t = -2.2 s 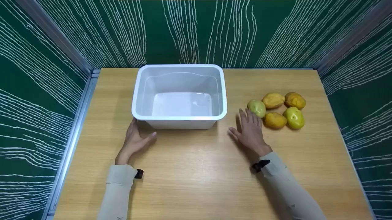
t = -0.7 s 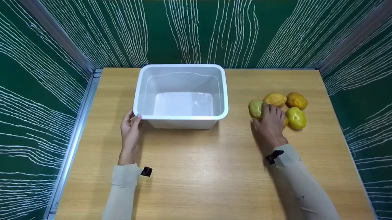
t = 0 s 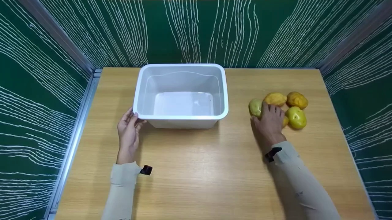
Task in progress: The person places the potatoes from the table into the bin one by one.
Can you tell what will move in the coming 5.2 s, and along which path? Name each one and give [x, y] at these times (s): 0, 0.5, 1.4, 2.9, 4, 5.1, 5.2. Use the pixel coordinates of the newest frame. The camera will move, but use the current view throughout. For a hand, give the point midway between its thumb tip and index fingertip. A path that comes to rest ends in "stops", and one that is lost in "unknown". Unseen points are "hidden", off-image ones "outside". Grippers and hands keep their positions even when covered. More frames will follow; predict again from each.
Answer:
greenish potato: [257, 108] [257, 107] [256, 107] [255, 97] [250, 91] [244, 87] [243, 87]
right hand: [267, 109] [266, 108] [265, 106] [263, 95] [260, 89] [253, 85] [253, 85]

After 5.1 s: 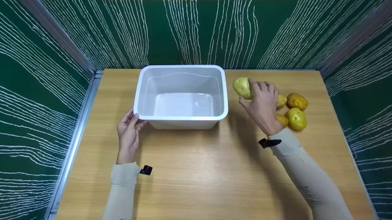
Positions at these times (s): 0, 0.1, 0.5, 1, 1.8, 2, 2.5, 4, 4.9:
greenish potato: [244, 88] [243, 88] [240, 86] [235, 85] [223, 86] [220, 86] [215, 87] [204, 99] [201, 100]
right hand: [253, 87] [252, 86] [249, 85] [244, 84] [232, 84] [229, 85] [224, 86] [212, 100] [209, 100]

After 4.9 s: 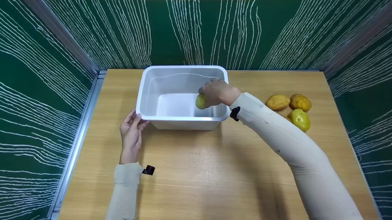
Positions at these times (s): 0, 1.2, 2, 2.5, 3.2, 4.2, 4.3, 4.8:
greenish potato: [203, 101] [196, 102] [195, 98] [195, 97] hidden [203, 101] stops
right hand: [211, 101] [205, 102] [203, 99] [206, 95] unknown

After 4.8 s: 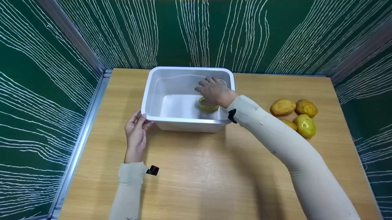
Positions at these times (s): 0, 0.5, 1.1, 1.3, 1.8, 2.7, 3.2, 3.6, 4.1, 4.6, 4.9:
right hand: [205, 95] [208, 99] [217, 99] [223, 97] [239, 96] [268, 104] [276, 113] [282, 120] [287, 124] stops

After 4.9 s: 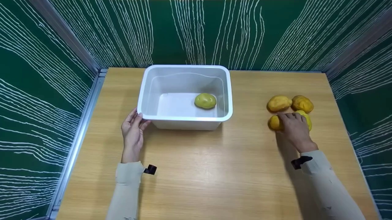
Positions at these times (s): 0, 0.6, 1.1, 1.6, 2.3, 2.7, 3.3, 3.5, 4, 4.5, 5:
golden-brown potato: [279, 123] [277, 116] [272, 106] [266, 102] [260, 97] [257, 95] [250, 92] [248, 90] [244, 88] [238, 87] [233, 85]
right hand: [285, 121] [283, 115] [279, 105] [273, 101] [267, 95] [264, 94] [257, 90] [255, 90] [251, 87] [244, 85] [239, 83]

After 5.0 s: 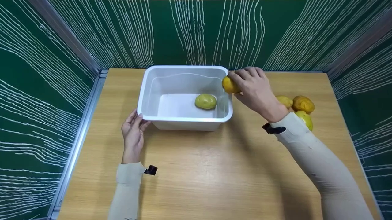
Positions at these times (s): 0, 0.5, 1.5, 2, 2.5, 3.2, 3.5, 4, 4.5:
golden-brown potato: [232, 84] [226, 83] [211, 86] [207, 89] [203, 91] [198, 92] [196, 92] [194, 91] [193, 89]
right hand: [239, 83] [233, 82] [217, 85] [215, 88] [210, 90] [206, 90] [204, 90] stops

